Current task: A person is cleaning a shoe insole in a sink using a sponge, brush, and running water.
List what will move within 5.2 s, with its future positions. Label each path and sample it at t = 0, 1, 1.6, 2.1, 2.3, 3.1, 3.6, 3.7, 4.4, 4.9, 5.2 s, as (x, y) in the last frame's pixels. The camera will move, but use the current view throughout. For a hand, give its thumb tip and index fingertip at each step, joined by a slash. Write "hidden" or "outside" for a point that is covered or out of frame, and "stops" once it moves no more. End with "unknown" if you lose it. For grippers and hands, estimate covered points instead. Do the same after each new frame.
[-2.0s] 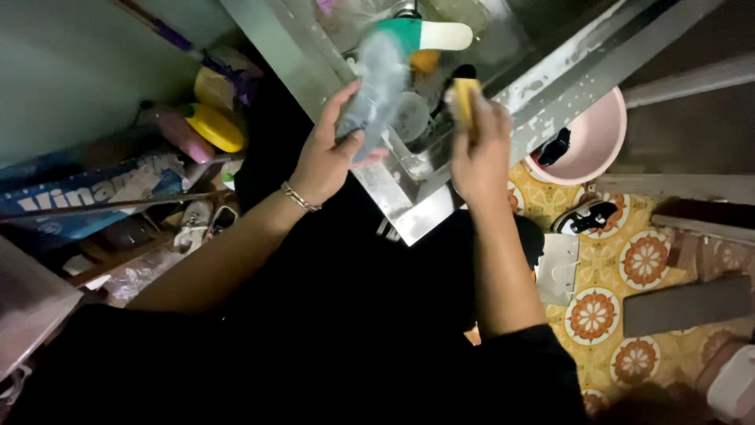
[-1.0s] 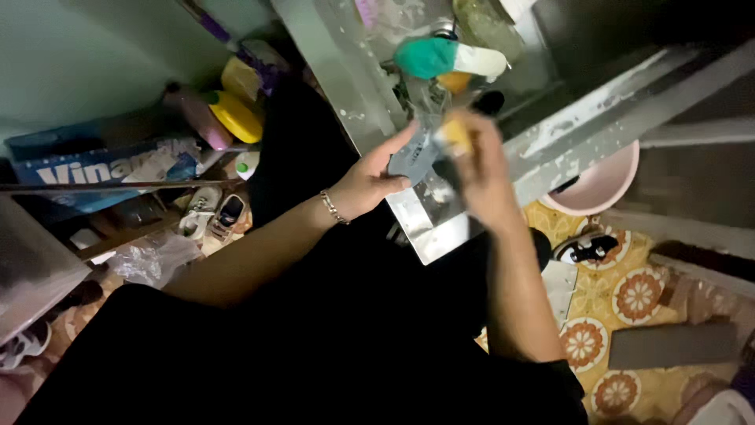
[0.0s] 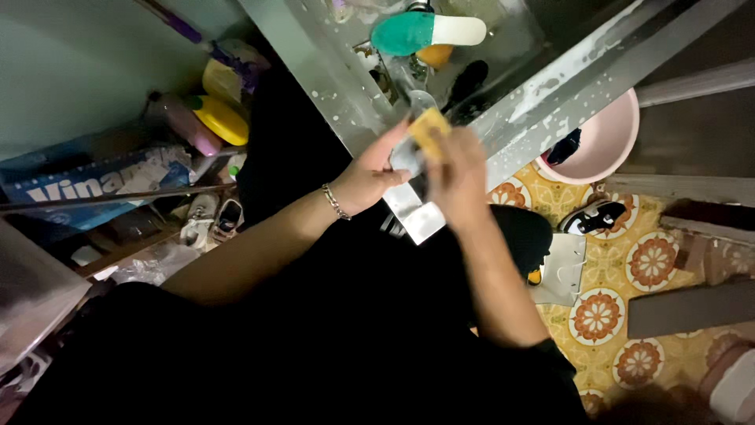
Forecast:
grey insole with green and white underside: (414, 136) (419, 143) (422, 150) (420, 147) (431, 129) (429, 134) (423, 148) (424, 138) (416, 150) (406, 165) (405, 169)
yellow scrub brush: (429, 133) (432, 144) (447, 126) (432, 144) (408, 163) (402, 164) (444, 135) (405, 167) (438, 137) (419, 156) (433, 143)
left hand: (411, 172)/(415, 114) (407, 184)/(422, 122) (411, 181)/(427, 122) (409, 180)/(421, 121) (407, 181)/(427, 123) (402, 187)/(417, 123) (407, 185)/(424, 121) (403, 184)/(415, 121) (399, 189)/(420, 132) (372, 224)/(392, 176) (380, 190)/(381, 165)
right hand: (421, 160)/(418, 136) (426, 165)/(421, 147) (434, 153)/(431, 137) (430, 164)/(426, 147) (417, 169)/(411, 150) (407, 177)/(407, 159) (430, 160)/(428, 139) (408, 176)/(405, 156) (427, 150)/(426, 131) (413, 175)/(409, 159) (413, 164)/(415, 151)

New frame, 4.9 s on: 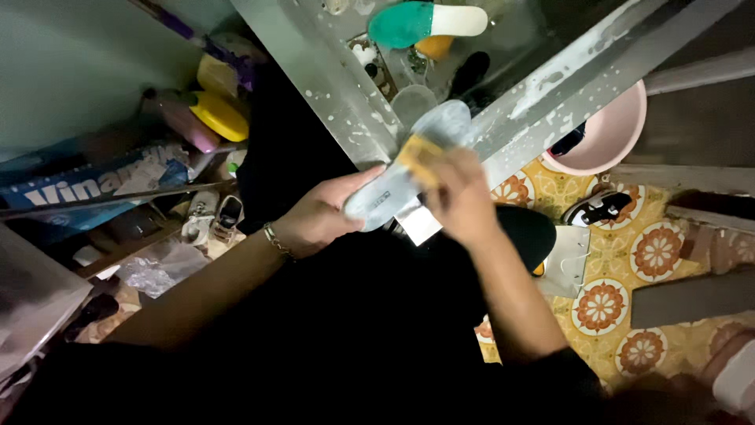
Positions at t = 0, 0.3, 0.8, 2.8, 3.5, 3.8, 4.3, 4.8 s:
grey insole with green and white underside: (407, 168) (406, 171) (408, 173) outside outside outside outside outside
yellow scrub brush: (421, 159) (435, 145) (442, 139) outside outside outside outside outside
left hand: (373, 229)/(393, 179) (380, 193)/(382, 167) (377, 193)/(378, 167) outside outside outside outside outside
right hand: (415, 179)/(410, 162) (414, 167)/(417, 154) (434, 157)/(429, 137) outside outside outside outside outside

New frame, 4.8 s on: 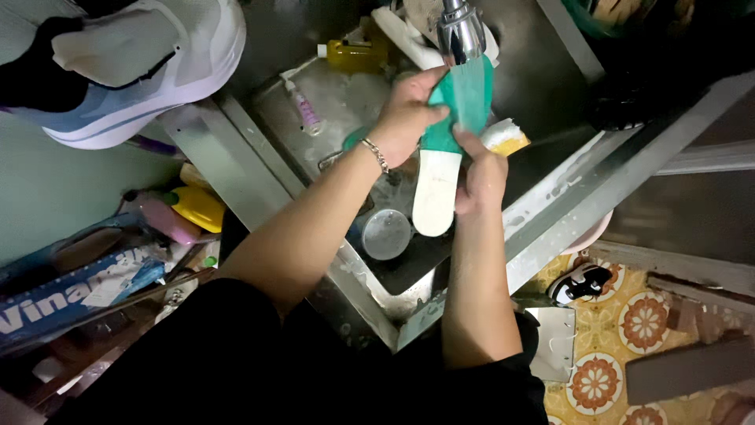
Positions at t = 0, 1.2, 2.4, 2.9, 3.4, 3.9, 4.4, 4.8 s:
grey insole with green and white underside: (448, 142) (446, 133) (453, 123) (431, 133) (457, 141) (445, 124) (385, 105) (394, 109)
yellow scrub brush: (505, 139) (509, 132) (515, 132) (493, 129) (528, 136) (547, 140) (394, 228) (409, 219)
left hand: (453, 112)/(469, 66) (452, 85)/(464, 69) (466, 112)/(462, 57) (452, 78)/(421, 106) (450, 100)/(462, 59) (438, 107)/(451, 104) (347, 36)/(409, 53) (363, 59)/(378, 55)
right hand: (454, 128)/(464, 121) (451, 136)/(474, 116) (459, 148)/(496, 122) (440, 136)/(463, 126) (476, 129)/(504, 122) (517, 118)/(532, 111) (383, 225)/(409, 240) (382, 259)/(391, 248)

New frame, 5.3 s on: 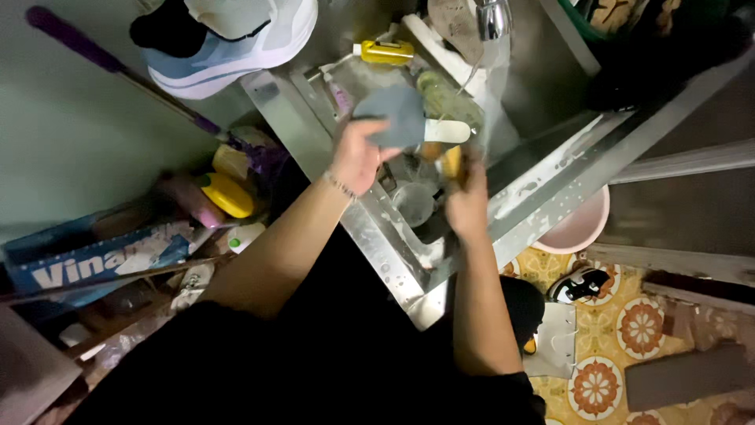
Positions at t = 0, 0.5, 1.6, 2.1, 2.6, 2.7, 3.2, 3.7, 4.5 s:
grey insole with green and white underside: (390, 118) (365, 246) (399, 209) (378, 232) (363, 243) (361, 244) (389, 245) (488, 244) (477, 240)
yellow scrub brush: (451, 163) (383, 216) (348, 244) (427, 169) (429, 172) (429, 172) (431, 175) (559, 158) (448, 242)
left hand: (395, 110)/(387, 101) (346, 240)/(352, 228) (369, 254)/(364, 245) (357, 249)/(359, 236) (328, 256)/(329, 232) (329, 258)/(329, 232) (362, 265)/(362, 227) (447, 269)/(450, 224) (426, 294)/(435, 283)
right hand: (448, 179)/(458, 145) (387, 200)/(397, 215) (361, 208)/(371, 223) (425, 151)/(438, 171) (405, 203)/(415, 206) (389, 207)/(400, 196) (435, 186)/(431, 177) (571, 157)/(557, 132) (445, 257)/(442, 241)

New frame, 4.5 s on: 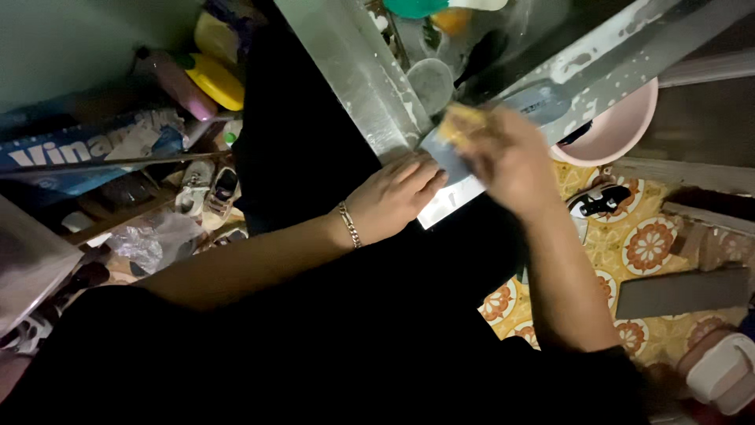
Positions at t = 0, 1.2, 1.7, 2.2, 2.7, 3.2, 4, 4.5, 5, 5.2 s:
grey insole with green and white underside: (501, 120) (492, 122) (490, 125) (491, 122) (483, 120) (476, 123) (476, 112) (477, 112) (468, 131) (466, 128)
yellow scrub brush: (464, 125) (451, 136) (428, 148) (431, 148) (425, 150) (467, 115) (440, 115) (442, 115) (523, 86) (521, 85)
left hand: (432, 185)/(444, 173) (417, 216)/(442, 175) (411, 221)/(433, 182) (414, 223)/(428, 186) (411, 220)/(432, 183) (409, 221)/(435, 182) (408, 221)/(432, 183) (406, 220)/(431, 182) stops
right hand: (458, 144)/(457, 124) (452, 146)/(453, 130) (428, 164)/(429, 166) (435, 167)/(435, 169) (431, 162)/(433, 170) (463, 129)/(460, 121) (451, 127)/(450, 126) (453, 133)/(451, 124) (499, 109)/(496, 102) (493, 119)/(496, 109)

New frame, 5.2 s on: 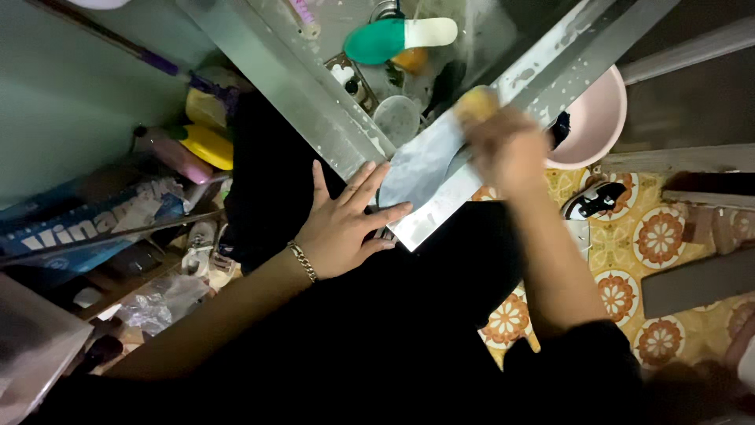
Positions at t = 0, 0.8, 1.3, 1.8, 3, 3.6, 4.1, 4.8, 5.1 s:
grey insole with green and white underside: (434, 153) (447, 135) (449, 78) stops
grey insole with green and white underside: (400, 37) (400, 37) (395, 42) (414, 55) (439, 138) (446, 130) (439, 141) (429, 143) (430, 140)
yellow scrub brush: (475, 107) (537, 79) (533, 77) (529, 76) (523, 86) (415, 136) (488, 86) (428, 115) (459, 91)
left hand: (392, 242)/(410, 208) (432, 166)/(432, 103) (430, 41)/(426, 30) (426, 32)/(412, 34) (385, 146)/(381, 114) (396, 194)/(422, 174) (394, 186)/(421, 175) (392, 186)/(407, 182) (397, 181)/(408, 180)
right hand: (458, 142)/(458, 132) (533, 78)/(555, 52) (527, 80)/(547, 52) (523, 81)/(542, 53) (495, 114)/(518, 68) (428, 150)/(419, 129) (484, 125)/(482, 112) (442, 128)/(445, 131) (452, 122)/(448, 117)

